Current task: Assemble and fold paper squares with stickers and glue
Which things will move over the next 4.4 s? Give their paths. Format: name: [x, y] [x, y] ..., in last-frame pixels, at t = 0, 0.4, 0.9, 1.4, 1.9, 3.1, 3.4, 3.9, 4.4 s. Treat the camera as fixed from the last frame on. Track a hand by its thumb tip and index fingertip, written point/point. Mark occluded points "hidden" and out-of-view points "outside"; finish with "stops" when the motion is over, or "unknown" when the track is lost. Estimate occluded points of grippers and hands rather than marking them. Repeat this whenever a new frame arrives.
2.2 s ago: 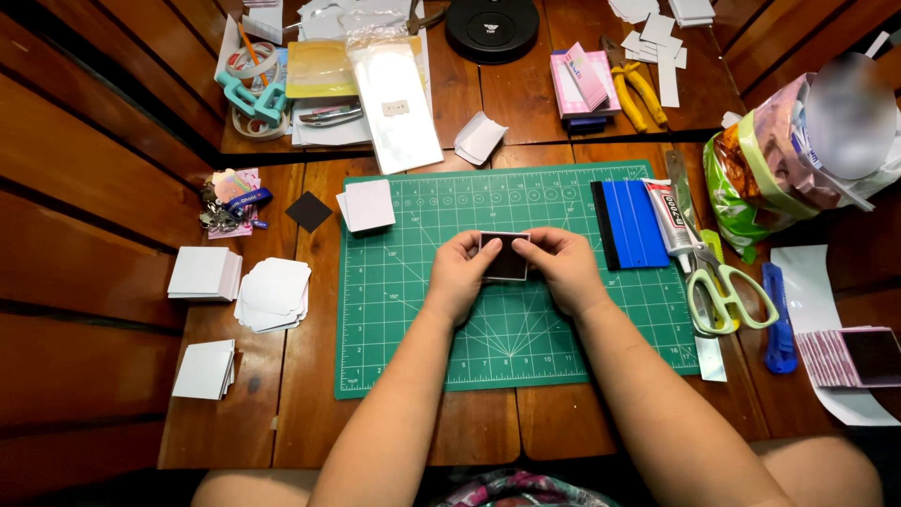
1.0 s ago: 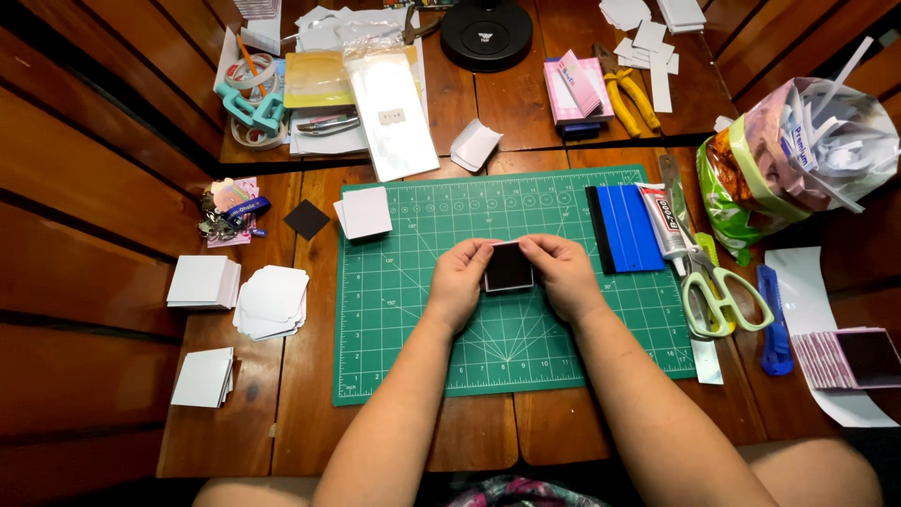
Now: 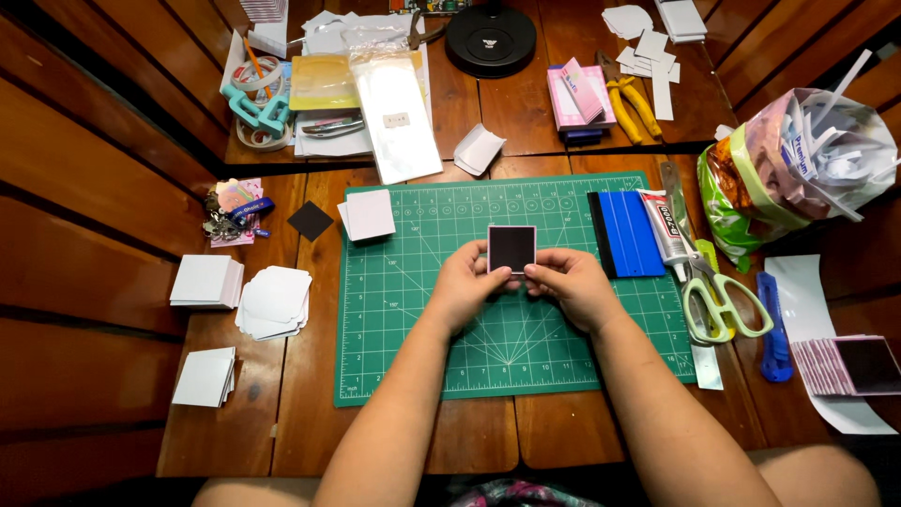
pink printed square with black magnet back: [511, 249] [505, 253] [511, 249] [515, 251] [518, 251] [541, 240] [540, 240] [514, 256] [515, 274]
left hand: [511, 271]/[504, 247] [516, 274]/[505, 248] [513, 271]/[504, 250] [509, 272]/[504, 257] [512, 273]/[504, 263] [510, 280]/[491, 275] [513, 281]/[496, 275] [512, 260]/[500, 232] [511, 256]/[508, 249]
right hand: [524, 267]/[522, 259] [519, 273]/[518, 262] [524, 269]/[523, 258] [524, 269]/[523, 260] [527, 266]/[526, 258] [551, 255]/[551, 253] [549, 257]/[548, 255] [524, 272]/[525, 262] [522, 255]/[518, 249]

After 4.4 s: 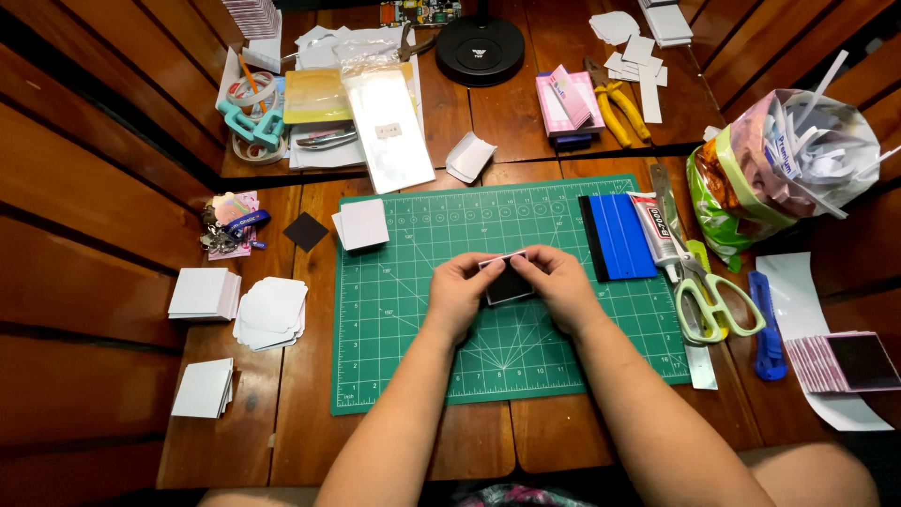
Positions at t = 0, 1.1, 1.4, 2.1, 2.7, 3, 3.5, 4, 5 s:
pink printed square with black magnet back: [507, 279] [514, 283] [515, 286] [506, 279] [503, 288] [502, 288] [504, 269] [506, 273] [503, 260]
left hand: [502, 261]/[500, 254] [497, 266]/[502, 263] [506, 268]/[505, 266] [495, 259]/[491, 267] [511, 258]/[509, 256] [492, 243]/[500, 263] [485, 267]/[488, 245] [482, 263]/[488, 254] [510, 280]/[493, 248]
right hand: [513, 260]/[509, 255] [523, 256]/[518, 258] [522, 258]/[518, 259] [522, 275]/[518, 282] [515, 281]/[506, 282] [517, 280]/[509, 284] [529, 266]/[516, 264] [530, 273]/[520, 266] [523, 270]/[515, 264]

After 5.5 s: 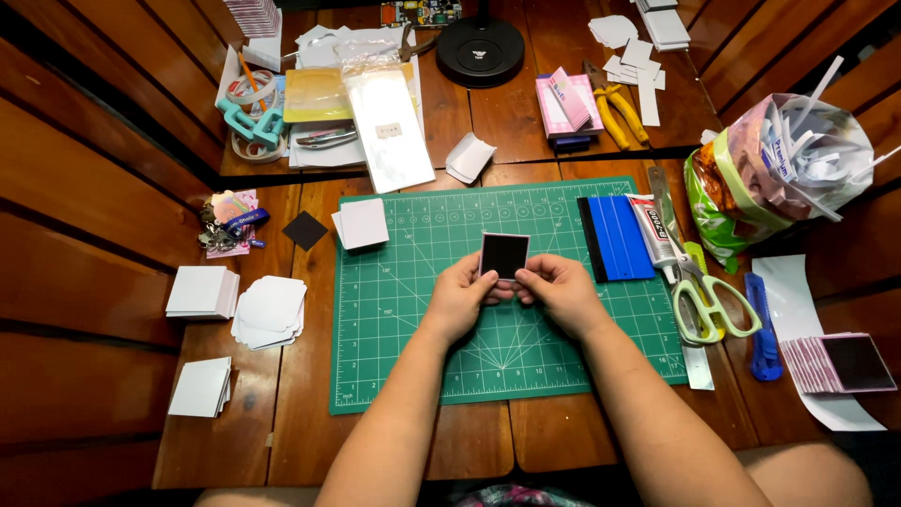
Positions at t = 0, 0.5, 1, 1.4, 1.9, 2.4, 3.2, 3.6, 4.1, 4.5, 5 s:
pink printed square with black magnet back: [504, 256] [494, 265] [497, 265] [511, 253] [503, 260] [508, 274] [509, 280] [515, 269] [517, 276] [511, 268] [511, 265]
left hand: [495, 272]/[497, 249] [503, 269]/[479, 233] [445, 234]/[461, 251] [442, 262]/[451, 246] [492, 272]/[496, 255] [493, 265]/[497, 261] [490, 265]/[491, 265] [481, 257]/[495, 261] [505, 276]/[506, 278] [514, 276]/[499, 263] [513, 267]/[488, 240]
right hand: [518, 271]/[516, 270] [512, 282]/[510, 278] [516, 280]/[513, 278] [528, 270]/[522, 269] [520, 277]/[516, 269] [527, 255]/[520, 258] [527, 262]/[517, 252] [516, 281]/[514, 266] [517, 269]/[519, 264] [520, 265]/[523, 265] [508, 290]/[519, 272]

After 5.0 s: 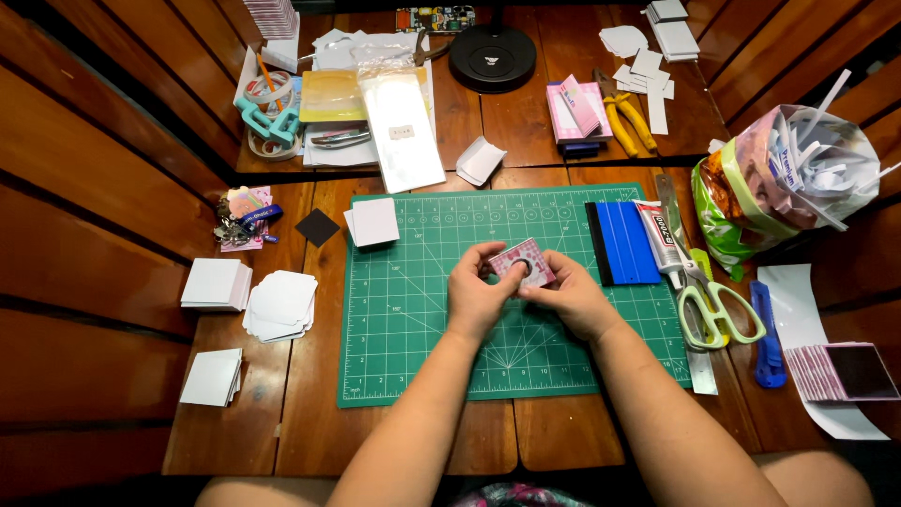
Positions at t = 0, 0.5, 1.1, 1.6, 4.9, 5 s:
right hand: [517, 291]/[528, 274] [522, 289]/[535, 271] [520, 289]/[533, 271] [525, 287]/[538, 272] [595, 365]/[591, 357] [593, 365]/[590, 357]

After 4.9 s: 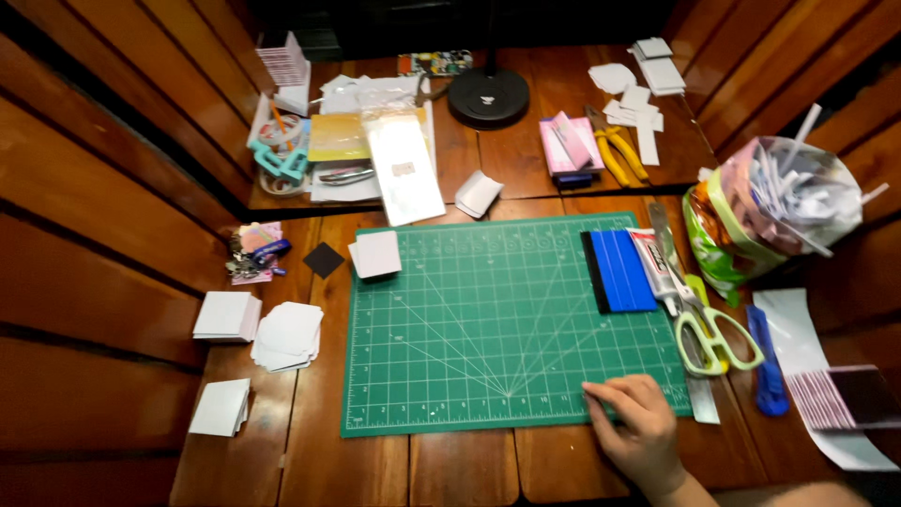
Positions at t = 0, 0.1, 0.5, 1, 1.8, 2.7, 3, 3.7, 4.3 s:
white square card: [379, 253] [379, 253] [379, 253] [379, 253] [379, 253] [376, 256] [458, 268] [496, 316] [496, 316]
pink printed sticker with white backing: [289, 331] [289, 331] [289, 331] [289, 331] [289, 331] [289, 331] [289, 331] [292, 322] [274, 314]

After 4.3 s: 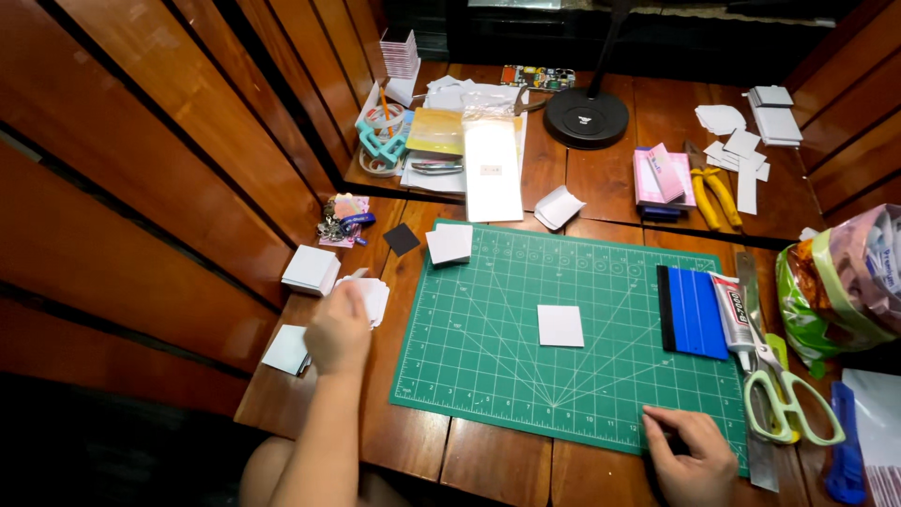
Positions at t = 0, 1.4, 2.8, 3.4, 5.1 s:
pink printed sticker with white backing: [353, 279] [584, 279] [587, 278] [588, 279] [578, 282]
left hand: [352, 290]/[349, 287] [558, 297]/[564, 290] [568, 302]/[567, 297] [567, 301]/[566, 297] [567, 306]/[567, 305]
right hand: [648, 415]/[645, 409] [574, 299]/[576, 292] [575, 300]/[576, 295] [574, 303]/[575, 296] [576, 304]/[574, 302]

